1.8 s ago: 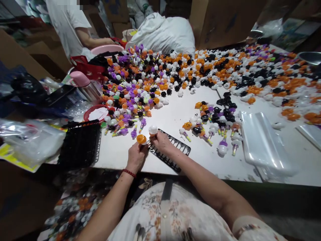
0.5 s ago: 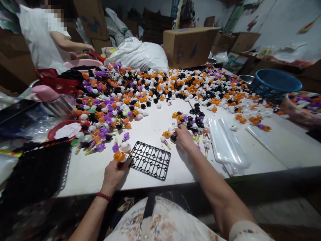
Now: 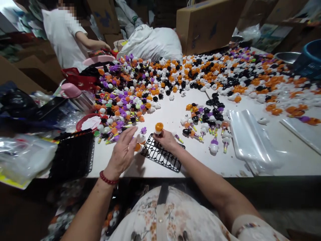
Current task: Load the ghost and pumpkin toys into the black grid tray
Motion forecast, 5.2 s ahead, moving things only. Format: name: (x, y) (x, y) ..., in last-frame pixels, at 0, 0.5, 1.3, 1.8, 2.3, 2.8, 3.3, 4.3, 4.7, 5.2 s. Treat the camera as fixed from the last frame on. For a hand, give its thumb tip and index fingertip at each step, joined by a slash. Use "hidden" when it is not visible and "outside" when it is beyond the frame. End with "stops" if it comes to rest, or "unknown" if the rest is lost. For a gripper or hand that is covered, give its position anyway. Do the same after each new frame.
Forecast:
orange pumpkin toy: (159, 127) (151, 129) (149, 133) (149, 133) (149, 133) (149, 133) (149, 133) hidden hidden (147, 128)
pumpkin toy with black hat: hidden hidden hidden hidden (165, 134) (162, 127) (154, 127) (157, 125) (154, 123) (150, 121)
left hand: (135, 139)/(137, 129) (144, 137)/(146, 129) (152, 140)/(152, 129) (152, 139)/(153, 128) (151, 139)/(151, 128) (150, 138)/(150, 128) (150, 138)/(150, 127) (158, 126)/(159, 121) (157, 126)/(156, 130) (151, 126)/(154, 119)
right hand: (154, 135)/(156, 134) (149, 139)/(149, 137) (150, 142)/(149, 140) unknown

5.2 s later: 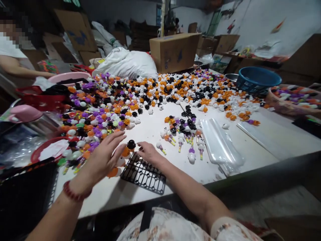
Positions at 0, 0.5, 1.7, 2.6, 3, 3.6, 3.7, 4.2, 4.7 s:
black grid tray: (144, 174) (145, 170) (146, 161) (146, 161) (147, 159) (149, 158) (147, 158) (145, 161) (145, 163)
white ghost toy: hidden hidden hidden (152, 139) (133, 156) (132, 156) (129, 157) (129, 161) (129, 161)
white ghost toy with purple collar: (192, 157) (192, 157) (192, 157) (192, 157) (192, 157) (192, 157) (192, 157) (192, 154) (148, 146)
left hand: (125, 149)/(129, 140) (137, 191)/(142, 181) (131, 184)/(134, 175) (132, 183)/(134, 172) stops
right hand: (139, 152)/(137, 147) (169, 143)/(169, 143) (132, 172)/(131, 172) (153, 146)/(154, 145) (134, 162)/(133, 161) (134, 163)/(132, 163) (133, 164)/(132, 163) (197, 149)/(191, 146) (143, 156)/(143, 155)

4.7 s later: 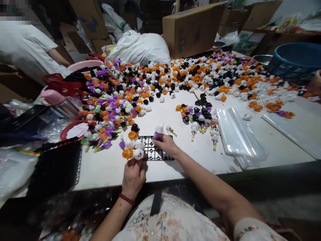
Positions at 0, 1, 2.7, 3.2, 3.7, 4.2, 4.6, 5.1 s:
white ghost toy with purple collar: (159, 132) (143, 135) (140, 133) stops
white ghost toy: (215, 136) (215, 136) (145, 130) (141, 127) stops
white ghost toy: hidden hidden hidden hidden hidden (154, 145) (150, 151) (146, 152)
right hand: (154, 141)/(154, 140) (146, 143)/(143, 141) (147, 138)/(145, 136) (195, 123)/(197, 122) unknown

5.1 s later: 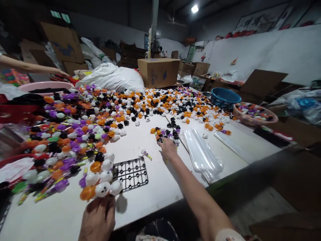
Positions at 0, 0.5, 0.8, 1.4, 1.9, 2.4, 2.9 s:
black and orange toy: hidden (158, 147) (140, 162) (123, 178) hidden hidden hidden
white ghost toy: hidden hidden hidden (150, 169) (150, 169) (147, 168) (136, 162)
left hand: (106, 206)/(114, 198) (111, 204)/(115, 197) (103, 213)/(106, 206) (117, 193)/(120, 173) (123, 187)/(123, 170) (126, 188)/(126, 168) (123, 187)/(126, 173)
right hand: (159, 144)/(160, 140) (155, 150)/(156, 145) (135, 171)/(136, 162) (122, 185)/(113, 181) (128, 184)/(120, 175) (156, 175)/(156, 176) (131, 178)/(133, 176)

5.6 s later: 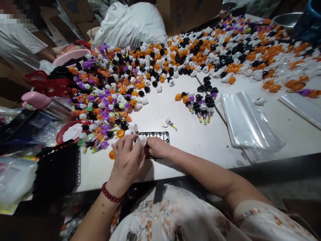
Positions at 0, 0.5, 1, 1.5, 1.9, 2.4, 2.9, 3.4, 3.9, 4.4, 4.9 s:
black toy: hidden hidden hidden (195, 108) (157, 133) (138, 134) hidden hidden hidden hidden hidden
white toy with black collar: hidden hidden hidden hidden (200, 110) (200, 110) (200, 110) (198, 112) (149, 131) (141, 135) (141, 135)
left hand: (142, 148)/(143, 148) (137, 148)/(139, 135) (139, 145)/(143, 139) (145, 151)/(145, 139) (133, 145)/(137, 134) (138, 148)/(138, 129) (139, 149)/(142, 134) (146, 152)/(150, 141) (142, 150)/(147, 141) (143, 151)/(145, 133) (144, 150)/(143, 130)
right hand: (147, 149)/(145, 149) (147, 150)/(144, 150) (146, 150)/(144, 149) (199, 115)/(201, 113) (164, 128)/(163, 128) (138, 132)/(137, 133) (150, 127)/(151, 131) (200, 115)/(201, 116) (144, 141)/(145, 138) (146, 143)/(142, 142) (175, 111)/(179, 108)

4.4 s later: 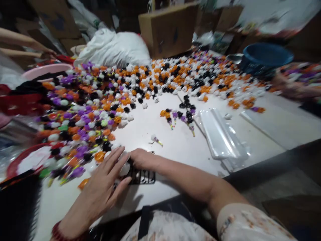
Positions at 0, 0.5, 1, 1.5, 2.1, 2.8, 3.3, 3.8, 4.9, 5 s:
orange pumpkin toy with black collar: (168, 116) (168, 116) (145, 141) (128, 150) (129, 152) (130, 156) stops
white toy with black hat: (191, 123) (191, 123) (191, 123) (191, 123) (191, 123) (180, 127) (151, 139) (139, 148) (140, 139) (138, 139)
left hand: (127, 176)/(130, 155) (129, 174)/(128, 152) (124, 165)/(128, 153) (124, 166)/(129, 151) (122, 164)/(123, 146) (124, 166)/(128, 148) (127, 167)/(128, 151) (126, 168)/(128, 151) (122, 165)/(127, 147) (121, 164)/(127, 146)
right hand: (132, 164)/(127, 163) (161, 128)/(165, 124) (153, 135)/(153, 135) (124, 144)/(126, 146) (119, 143)/(120, 150) (175, 130)/(178, 133) (145, 151)/(145, 154) (145, 158)/(145, 159) (136, 149)/(137, 146) (134, 150)/(135, 147)

